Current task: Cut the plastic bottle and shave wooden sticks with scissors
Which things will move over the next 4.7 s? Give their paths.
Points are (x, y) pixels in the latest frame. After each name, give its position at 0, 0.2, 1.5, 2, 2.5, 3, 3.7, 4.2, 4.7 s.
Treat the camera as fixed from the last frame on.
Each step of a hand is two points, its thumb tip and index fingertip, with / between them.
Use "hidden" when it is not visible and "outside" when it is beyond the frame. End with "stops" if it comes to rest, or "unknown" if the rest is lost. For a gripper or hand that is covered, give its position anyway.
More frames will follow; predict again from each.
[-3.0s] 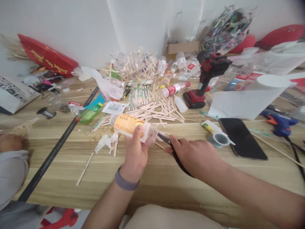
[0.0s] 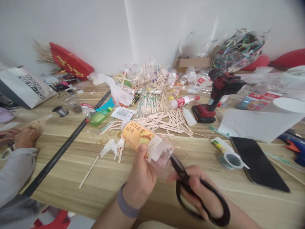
clear plastic bottle with orange label: (147, 144) (141, 141) (143, 140) (143, 139) (143, 140) (131, 133) (143, 135) (146, 136) (145, 138)
large black scissors: (193, 188) (188, 170) (189, 172) (187, 172) (191, 179) (184, 195) (186, 177) (184, 175) (189, 165)
left hand: (146, 142)/(151, 133) (151, 141)/(143, 130) (155, 141)/(145, 129) (155, 143)/(141, 127) (152, 143)/(149, 130) (121, 127)/(131, 125) (131, 127)/(143, 125) (136, 128)/(149, 127) (137, 128)/(145, 131)
right hand: (186, 177)/(167, 184) (178, 162)/(177, 154) (179, 166)/(176, 157) (177, 164)/(177, 152) (174, 174)/(171, 163) (181, 180)/(164, 191) (185, 168)/(163, 168) (181, 160)/(160, 167) (182, 169)/(179, 149)

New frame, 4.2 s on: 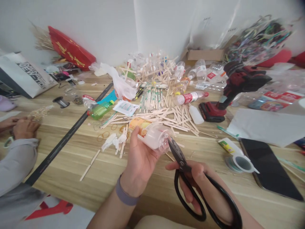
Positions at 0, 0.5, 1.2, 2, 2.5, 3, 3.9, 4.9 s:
large black scissors: (193, 179) (199, 169) (207, 156) (209, 154) (208, 155) (198, 177) (191, 178) (185, 174)
left hand: (140, 125)/(154, 124) (142, 125)/(150, 128) (141, 128)/(151, 128) (145, 128)/(153, 126) (148, 127)/(155, 126) (146, 128)/(153, 126) stops
right hand: (191, 163)/(165, 168) (191, 173)/(187, 150) (225, 166)/(192, 147) (228, 165)/(194, 148) (224, 159)/(192, 149) (190, 172)/(181, 166) (180, 181)/(182, 162) (177, 173)/(180, 158)

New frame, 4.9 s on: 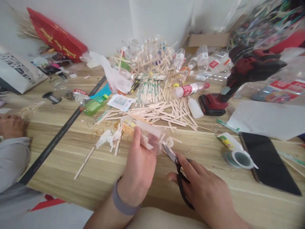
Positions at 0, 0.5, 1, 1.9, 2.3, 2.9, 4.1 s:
large black scissors: (181, 173) (179, 173) (192, 173) (186, 169) (188, 171) (189, 171) (191, 175)
left hand: (139, 126)/(147, 122) (138, 127)/(149, 123) (139, 128)/(146, 127) (141, 129)/(142, 122) (141, 132)/(141, 123) (147, 135)/(141, 123) (140, 131)/(145, 125)
right hand: (172, 174)/(177, 156) (170, 172)/(171, 157) (177, 172)/(179, 153) (184, 170)/(183, 150) (186, 173)/(184, 151) (189, 170)/(186, 151) (178, 178)/(185, 156)

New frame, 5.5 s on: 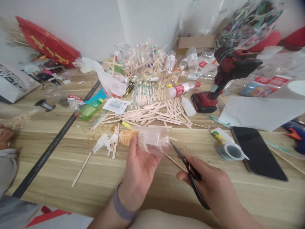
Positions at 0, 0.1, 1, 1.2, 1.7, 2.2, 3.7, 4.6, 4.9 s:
clear plastic bottle with orange label: (144, 139) (145, 139) (144, 141) (146, 140) (147, 142) (144, 141) (132, 132) (140, 137) (135, 136)
large black scissors: (192, 173) (193, 172) (196, 169) (197, 169) (207, 172) (211, 169) (185, 140) (214, 133) (196, 169)
left hand: (135, 133)/(146, 127) (134, 132)/(144, 126) (140, 134)/(147, 127) (140, 135)/(148, 127) (138, 135)/(148, 128) (136, 135)/(140, 126) (129, 128)/(133, 119) (127, 129)/(139, 125) (125, 128)/(135, 124)
right hand: (181, 172)/(182, 160) (182, 172)/(183, 158) (194, 169)/(191, 154) (190, 168)/(188, 156) (194, 175)/(194, 155) (194, 180)/(194, 149) (181, 138)/(180, 133) (194, 134)/(190, 129) (180, 166)/(178, 154)

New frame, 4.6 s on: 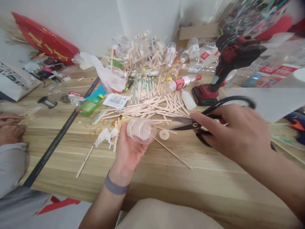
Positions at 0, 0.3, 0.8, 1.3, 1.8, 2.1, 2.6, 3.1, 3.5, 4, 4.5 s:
clear plastic bottle with orange label: (139, 130) (133, 129) (131, 130) (135, 131) (130, 127) (127, 122) (145, 130) (139, 129) (136, 128) (135, 129) (140, 129)
large black scissors: (212, 123) (193, 159) (202, 168) (201, 163) (177, 140) (172, 130) (186, 127) (187, 146) (183, 154) (183, 154) (185, 158)
left hand: (126, 122)/(138, 119) (123, 122)/(133, 117) (126, 124)/(128, 116) (141, 133)/(136, 117) (133, 121)/(131, 113) (125, 117)/(131, 111) (132, 122)/(144, 119) (129, 121)/(143, 119) (126, 121)/(137, 116) (130, 124)/(136, 116) (128, 123)/(140, 116)
right hand: (192, 126)/(188, 121) (177, 156)/(176, 146) (173, 165)/(177, 165) (171, 160)/(183, 168) (168, 138)/(172, 137) (168, 128)/(169, 125) (180, 124)/(174, 124) (178, 144)/(179, 135) (172, 152)/(177, 141) (175, 149)/(182, 145) (173, 156)/(182, 150)

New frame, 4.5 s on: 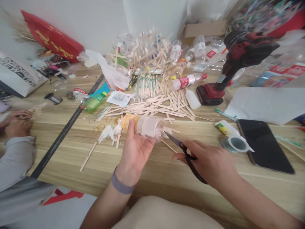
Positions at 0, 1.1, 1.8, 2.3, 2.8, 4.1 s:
clear plastic bottle with orange label: (143, 127) (145, 132) (151, 137) (151, 136) (148, 137) (153, 141)
large black scissors: (188, 156) (194, 154) (198, 168) (204, 164) (204, 149) (203, 146)
left hand: (132, 119)/(144, 114) (135, 124)/(145, 118) (139, 128)/(152, 124) (139, 127)/(151, 123) (145, 129)/(149, 125) (137, 128)/(155, 128)
right hand: (176, 153)/(185, 149) (185, 155)/(191, 144) (186, 166)/(191, 159) (195, 169)/(194, 154) (218, 157)/(193, 148) (203, 147)/(200, 142)

